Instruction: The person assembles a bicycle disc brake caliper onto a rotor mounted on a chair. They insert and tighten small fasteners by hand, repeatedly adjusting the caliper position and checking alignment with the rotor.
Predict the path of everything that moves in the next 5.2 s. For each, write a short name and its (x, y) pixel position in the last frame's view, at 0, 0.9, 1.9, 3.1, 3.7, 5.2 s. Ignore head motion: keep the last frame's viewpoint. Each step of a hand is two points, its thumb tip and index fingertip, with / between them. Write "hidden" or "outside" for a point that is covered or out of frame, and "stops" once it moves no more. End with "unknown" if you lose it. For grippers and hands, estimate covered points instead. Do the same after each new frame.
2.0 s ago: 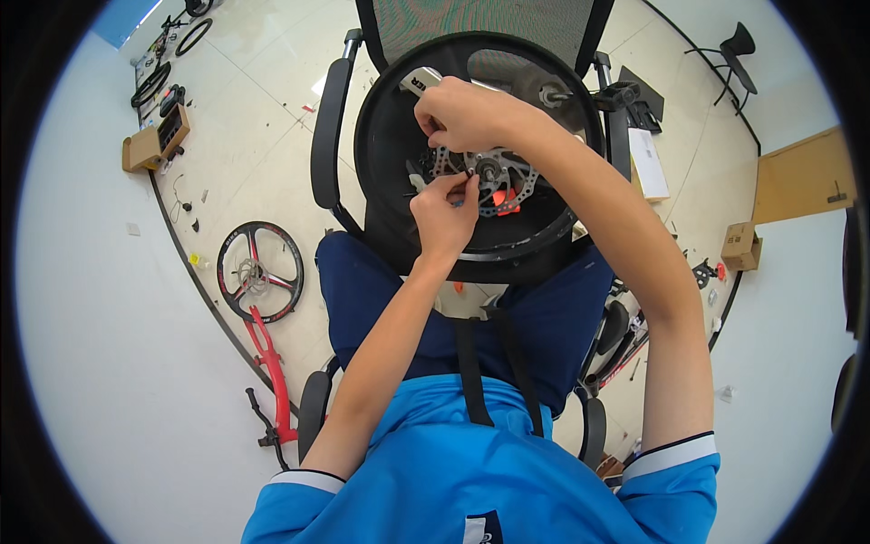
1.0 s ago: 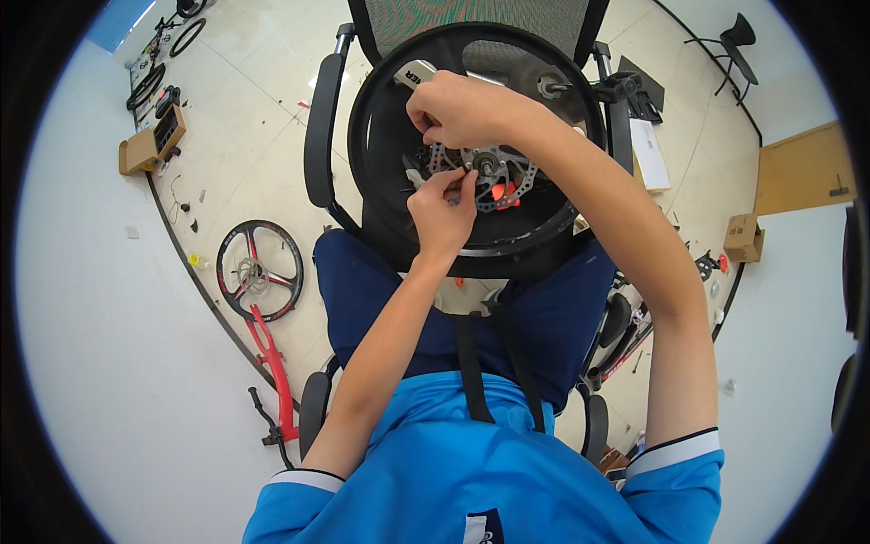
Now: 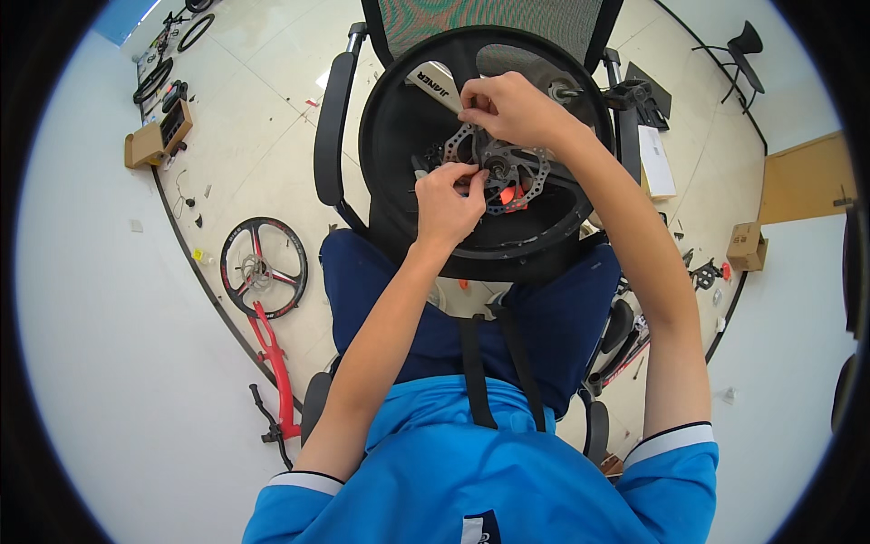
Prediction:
black L-shaped hex key: (477, 144) (553, 230) (565, 263) (526, 195) (521, 189) (520, 183)
left hand: (484, 171)/(477, 168) (480, 235)/(478, 229) (504, 262)/(506, 257) (484, 192)/(487, 189) (482, 183)/(484, 181) (483, 193)/(489, 180)
right hand: (465, 118)/(471, 111) (572, 239)/(565, 240) (546, 271)/(541, 279) (493, 193)/(490, 193) (489, 186)/(489, 187) (491, 186)/(488, 190)

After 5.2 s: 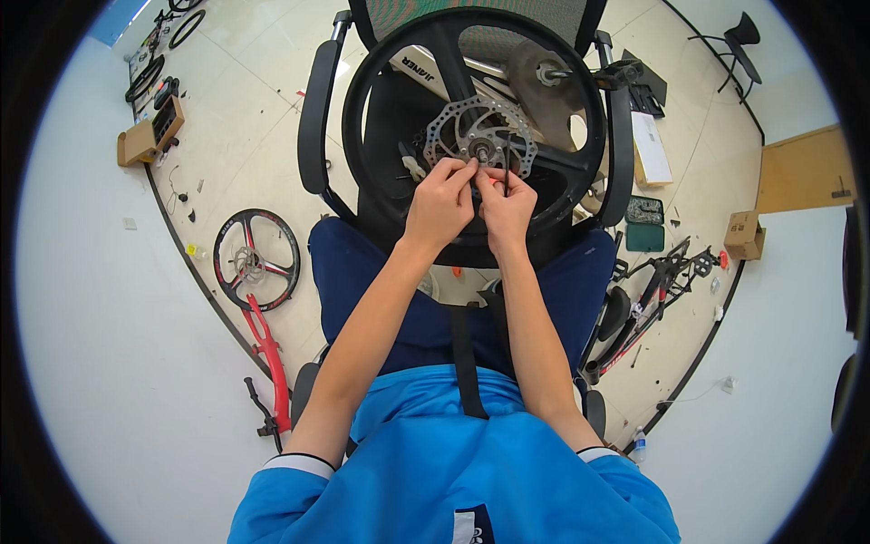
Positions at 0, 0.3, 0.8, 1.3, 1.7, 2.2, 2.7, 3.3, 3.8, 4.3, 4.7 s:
black L-shaped hex key: (507, 166) (506, 187) (522, 184) (489, 198) (481, 199) (479, 196) (477, 189) (484, 179) (489, 194) (482, 182) (489, 191)
right hand: (478, 169)/(475, 174) (520, 174)/(501, 186) (499, 176)/(490, 172) (474, 180)/(475, 168) (478, 181)/(478, 166) (489, 192)/(481, 172) (482, 197)/(482, 178) (490, 191)/(492, 175) (503, 216)/(501, 197) (483, 194)/(491, 202) (480, 205)/(491, 198)

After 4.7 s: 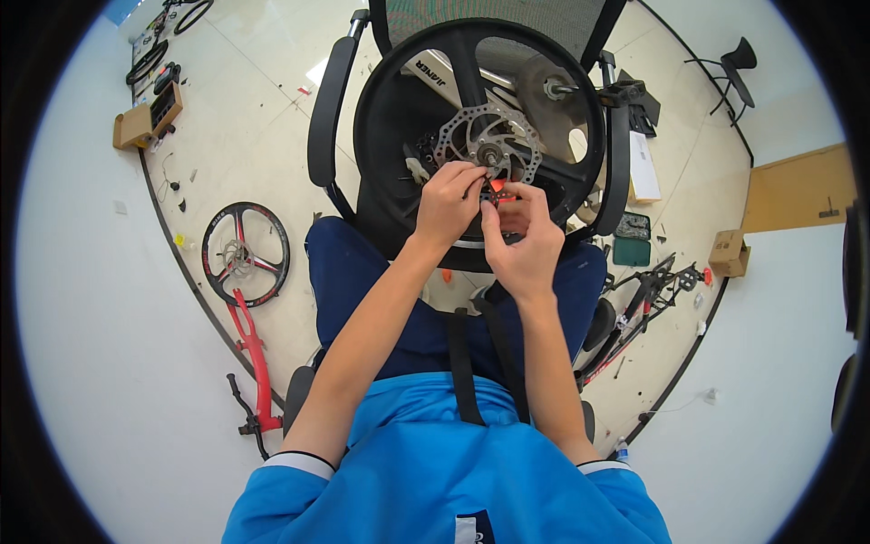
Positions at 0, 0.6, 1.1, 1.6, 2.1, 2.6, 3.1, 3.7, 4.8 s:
black L-shaped hex key: (496, 193) (485, 192) (496, 183) (499, 190) (487, 186) (480, 188) (478, 183) (495, 196) (502, 163)
left hand: (479, 176)/(482, 168) (479, 179)/(482, 168) (479, 178)/(480, 168) (479, 179)/(483, 168) (477, 178)/(477, 165) (476, 185)/(478, 166) (478, 182)/(477, 165) (485, 208)/(479, 194) (480, 178)/(479, 172)
right hand: (487, 206)/(498, 200) (481, 202)/(501, 206) (511, 181)/(503, 194) (495, 200)/(502, 193) (492, 208)/(489, 196) (483, 223)/(483, 206) (471, 195)/(480, 204) (509, 193)/(511, 183) (517, 158)/(522, 142)

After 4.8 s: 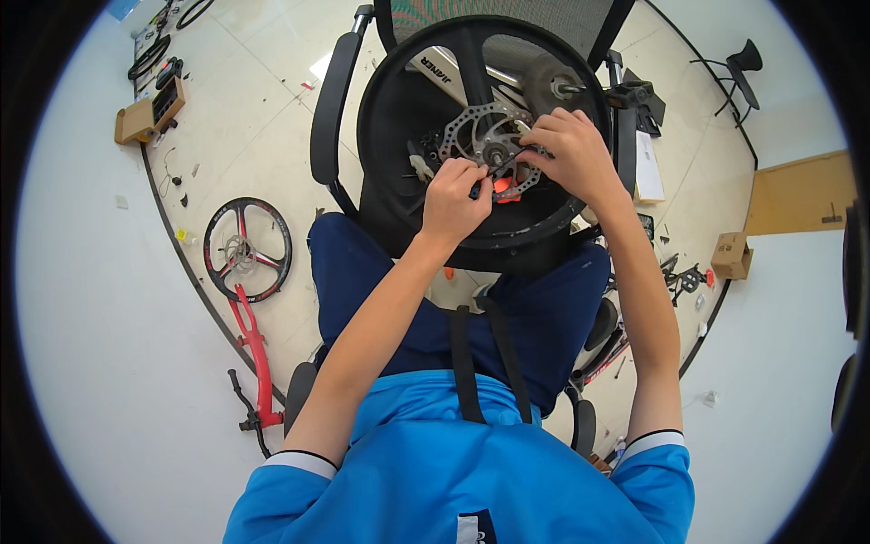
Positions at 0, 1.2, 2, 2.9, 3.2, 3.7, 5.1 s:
black L-shaped hex key: (508, 163) (486, 194) (504, 198) (488, 195) (487, 196) (479, 186) (494, 189)
left hand: (486, 177)/(485, 171) (469, 199)/(471, 178) (487, 193)/(495, 183) (499, 210)/(488, 202) (482, 205)/(486, 193) (489, 193)/(479, 185) (479, 195)/(473, 182)
right hand: (523, 158)/(529, 142) (493, 207)/(496, 197) (488, 185)/(491, 167) (478, 184)/(491, 176) (478, 178)/(491, 179) (473, 171)/(487, 185) (481, 183)/(492, 180)

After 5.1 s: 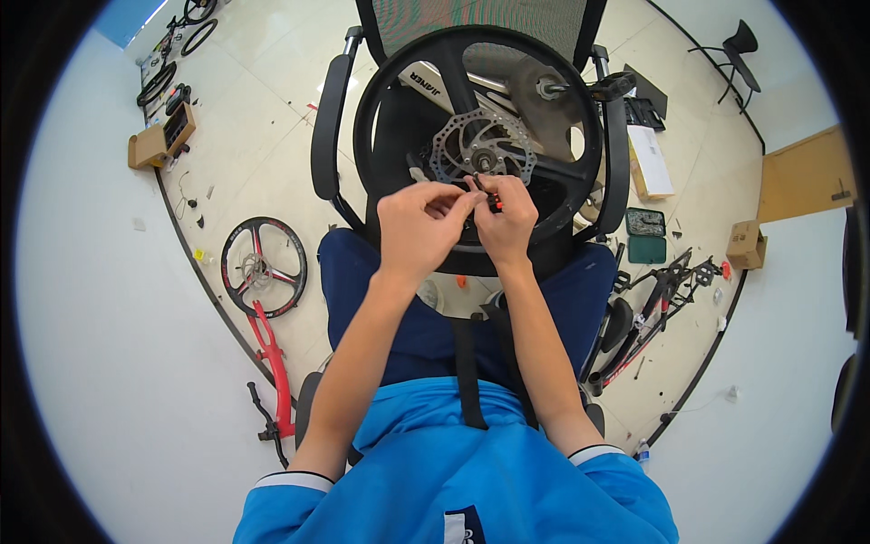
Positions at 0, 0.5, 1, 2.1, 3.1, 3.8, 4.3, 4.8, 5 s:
black L-shaped hex key: (485, 193) (487, 196) (487, 197) (469, 194) (489, 175) (513, 184) (515, 193) (517, 203) (518, 207)
left hand: (470, 200)/(463, 187) (464, 195)/(478, 177) (452, 211)/(475, 201) (450, 207)/(464, 189) (476, 182)/(478, 172) (478, 182)/(479, 179) (466, 180)/(470, 170) (419, 179)/(419, 168) (443, 196)/(443, 186)
right hand: (474, 189)/(484, 184) (478, 195)/(477, 173) (479, 192)/(480, 181) (477, 195)/(473, 181) (504, 182)/(501, 174) (529, 189)/(539, 187) (438, 213)/(435, 213) (406, 213)/(404, 215) (485, 192)/(485, 184)

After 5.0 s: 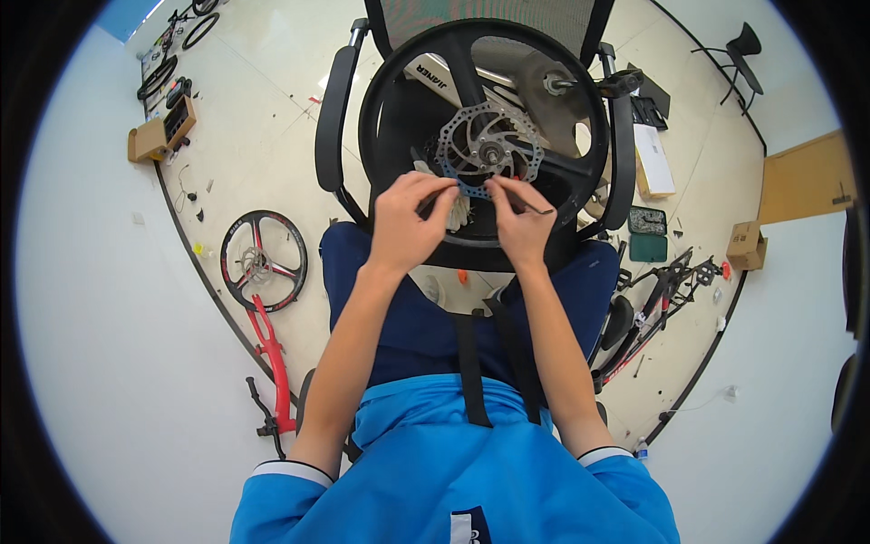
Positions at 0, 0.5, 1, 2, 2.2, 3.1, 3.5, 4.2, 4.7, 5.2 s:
black L-shaped hex key: (523, 203) (507, 193) hidden hidden hidden (480, 177) (479, 183) (478, 193) (481, 197) (501, 179)
left hand: (450, 191)/(450, 180) (497, 209)/(495, 193) (498, 207)/(510, 191) (455, 212)/(476, 197) (458, 219)/(473, 203) (485, 186)/(478, 183) (490, 205)/(505, 182) (487, 198)/(473, 195) (477, 215)/(476, 209) (478, 179)/(478, 170)
right hand: (491, 187)/(491, 179) (487, 177)/(489, 169) (486, 187)/(488, 176) (478, 194)/(473, 177) (478, 194)/(477, 178) (478, 181)/(485, 176) (481, 183)/(487, 182) (472, 187)/(481, 178) (473, 188)/(486, 190) (519, 194)/(520, 185)

